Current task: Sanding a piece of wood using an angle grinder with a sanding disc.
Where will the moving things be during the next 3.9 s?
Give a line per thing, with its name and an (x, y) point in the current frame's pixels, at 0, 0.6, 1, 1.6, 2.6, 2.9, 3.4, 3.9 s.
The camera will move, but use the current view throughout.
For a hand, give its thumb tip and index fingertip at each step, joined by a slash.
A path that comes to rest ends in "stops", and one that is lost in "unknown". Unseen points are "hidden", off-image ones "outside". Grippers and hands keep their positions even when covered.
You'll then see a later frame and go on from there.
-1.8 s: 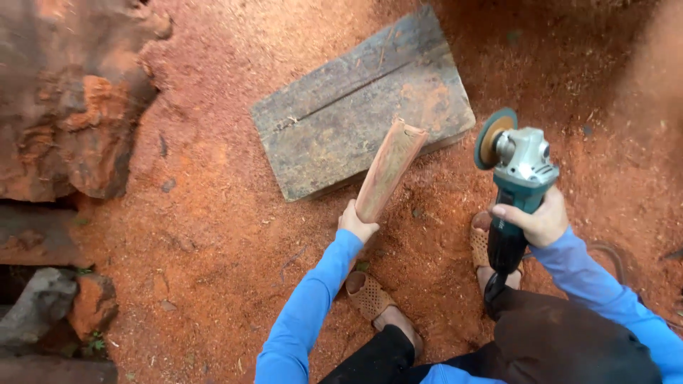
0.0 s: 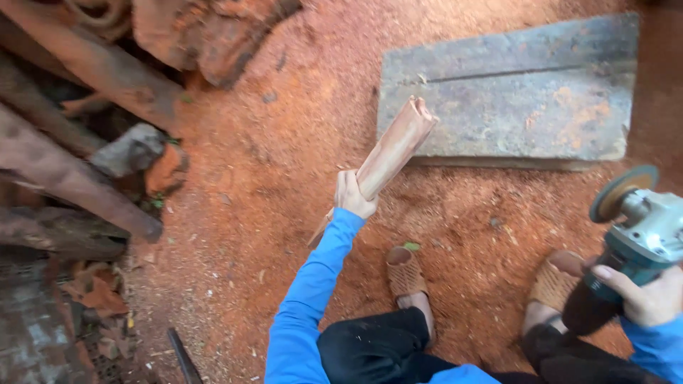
long tapered piece of wood: (379, 169) (414, 169) (415, 172) (413, 188) (436, 181) (449, 172) (466, 171) (470, 172)
teal angle grinder with sanding disc: hidden (590, 230) (571, 210) (547, 175) (554, 179) (553, 178) (505, 228) (519, 189)
left hand: (375, 195)/(359, 172) (418, 199)/(392, 178) (425, 196)/(388, 165) (543, 260)/(525, 235) (402, 244)/(393, 229) (418, 239)/(406, 223) (433, 249)/(424, 228) (434, 249)/(426, 230)

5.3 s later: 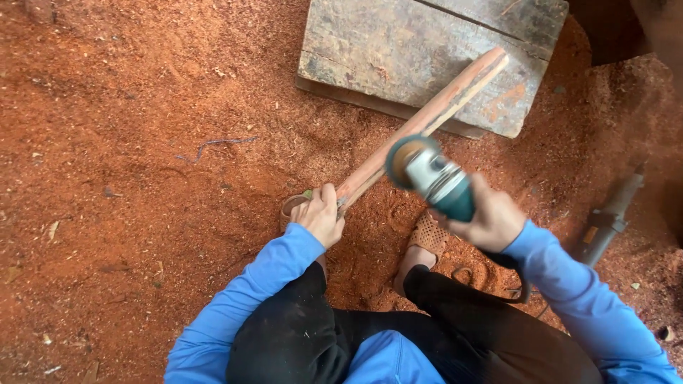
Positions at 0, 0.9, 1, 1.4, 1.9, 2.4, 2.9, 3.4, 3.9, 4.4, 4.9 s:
long tapered piece of wood: (406, 139) (408, 137) (405, 139) (404, 140) (406, 139) (407, 136) (407, 136) (398, 139) (383, 136) (370, 141) (362, 137)
teal angle grinder with sanding disc: (450, 194) (451, 190) (469, 176) (465, 177) (497, 157) (431, 210) (448, 201) (495, 155) (439, 185) (501, 128) (454, 160)
left hand: (339, 215)/(329, 196) (338, 215)/(330, 195) (337, 216)/(330, 194) (335, 217)/(330, 194) (333, 216)/(329, 191) (332, 216)/(325, 192) (332, 217)/(322, 190) (324, 215)/(317, 191) (317, 213)/(304, 193) (306, 218)/(298, 187) (299, 216)/(293, 190)
right hand: (433, 226)/(454, 185) (433, 221)/(455, 182) (447, 208)/(471, 170) (447, 209)/(469, 172) (464, 188)/(497, 152) (426, 244)/(442, 202) (436, 230)/(452, 191) (469, 182)/(502, 154) (433, 216)/(453, 178) (479, 159)/(505, 131) (460, 191)/(472, 163)

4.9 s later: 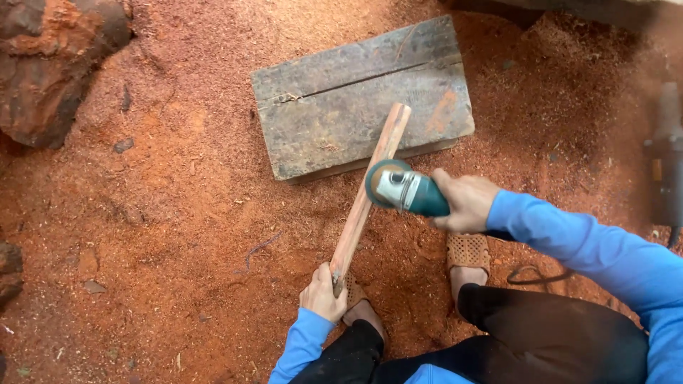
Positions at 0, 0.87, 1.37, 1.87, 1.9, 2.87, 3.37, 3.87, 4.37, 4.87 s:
long tapered piece of wood: (363, 203) (361, 202) (360, 203) (359, 200) (359, 200) (359, 197) (357, 200) (348, 203) (350, 206) (355, 207)
teal angle grinder with sanding disc: (423, 194) (426, 186) (442, 158) (431, 172) (434, 167) (411, 212) (458, 117) (429, 184) (396, 206) (427, 132)
right hand: (442, 218)/(442, 188) (442, 215)/(442, 182) (451, 194)/(448, 145) (443, 203)/(439, 170) (444, 199)/(441, 164) (425, 241)/(424, 207) (455, 153)/(472, 115) (432, 225)/(437, 174) (408, 234)/(408, 197) (424, 162)/(436, 126)

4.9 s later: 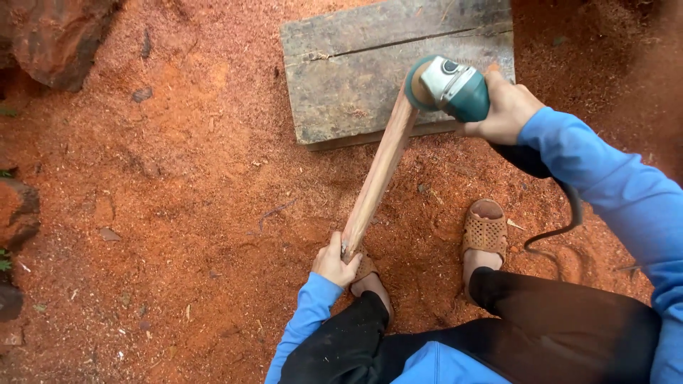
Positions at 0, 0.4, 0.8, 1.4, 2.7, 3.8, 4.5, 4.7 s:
long tapered piece of wood: (378, 176) (374, 180) (377, 176) (378, 180) (382, 191) (384, 188) (375, 186) (386, 185)
teal angle grinder with sanding disc: (466, 96) (438, 170) (478, 97) (449, 145) (438, 155) (443, 148) (516, 102) (501, 159)
left hand: (359, 256)/(344, 239) (358, 257)/(342, 243) (360, 258)/(342, 241) (365, 261)/(352, 239) (378, 272)/(368, 259) (373, 272)/(362, 253) (361, 265)/(348, 248) (369, 265)/(348, 247)
right hand: (459, 130)/(476, 90) (448, 197)/(454, 159) (466, 138)/(487, 101) (455, 180)/(463, 140) (449, 189)/(457, 150) (464, 176)/(462, 140) (496, 147)/(515, 83) (497, 192)/(504, 137)

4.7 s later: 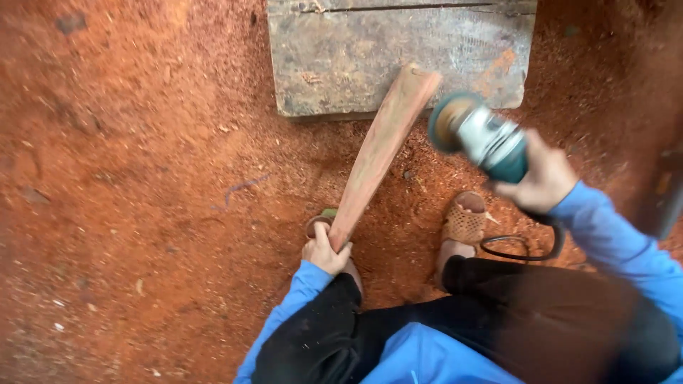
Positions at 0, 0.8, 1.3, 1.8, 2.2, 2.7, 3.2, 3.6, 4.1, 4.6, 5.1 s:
long tapered piece of wood: (372, 163) (370, 171) (371, 174) (369, 167) (368, 165) (364, 162) (367, 158) (362, 164) (360, 167) stops
teal angle grinder with sanding disc: (503, 153) (463, 157) (465, 163) (472, 147) (451, 169) (464, 150) (474, 148) (462, 151) (456, 147) (461, 140) (467, 124)
left hand: (347, 244)/(326, 225) (345, 252)/(335, 234) (346, 252)/(334, 234) (341, 244)/(329, 228) (336, 240)/(325, 221) (331, 238)/(321, 216) (336, 237)/(323, 218) (340, 242)/(328, 225) (338, 242)/(327, 230) (338, 249)/(330, 233) (335, 249)/(332, 225)
right hand: (492, 186)/(509, 130) (455, 185)/(471, 141) (458, 192)/(471, 148) (459, 180)/(477, 137) (450, 199)/(464, 158) (465, 181)/(476, 144) (458, 178)/(478, 143) (453, 183)/(470, 146) (449, 182)/(466, 145) (448, 174)/(466, 139) (454, 158)/(474, 126)

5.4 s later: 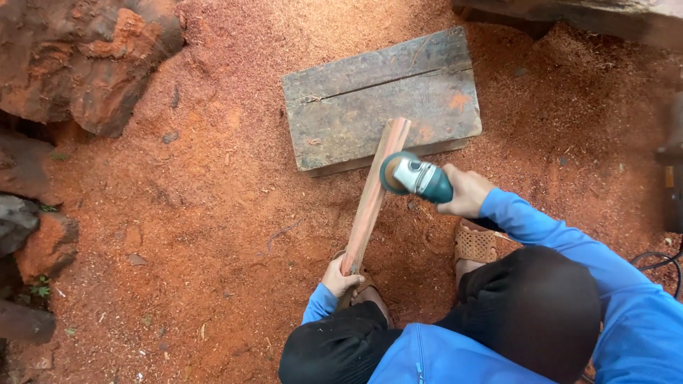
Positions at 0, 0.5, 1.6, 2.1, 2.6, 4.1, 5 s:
teal angle grinder with sanding disc: (432, 182) (447, 148) (444, 155) (426, 196) (428, 208) (430, 184) (490, 173)
right hand: (437, 209)/(441, 180) (440, 175)/(455, 150) (438, 182)/(452, 156) (434, 220)/(436, 190) (437, 230)/(438, 199) (437, 211)/(443, 180) (464, 191)/(484, 170)

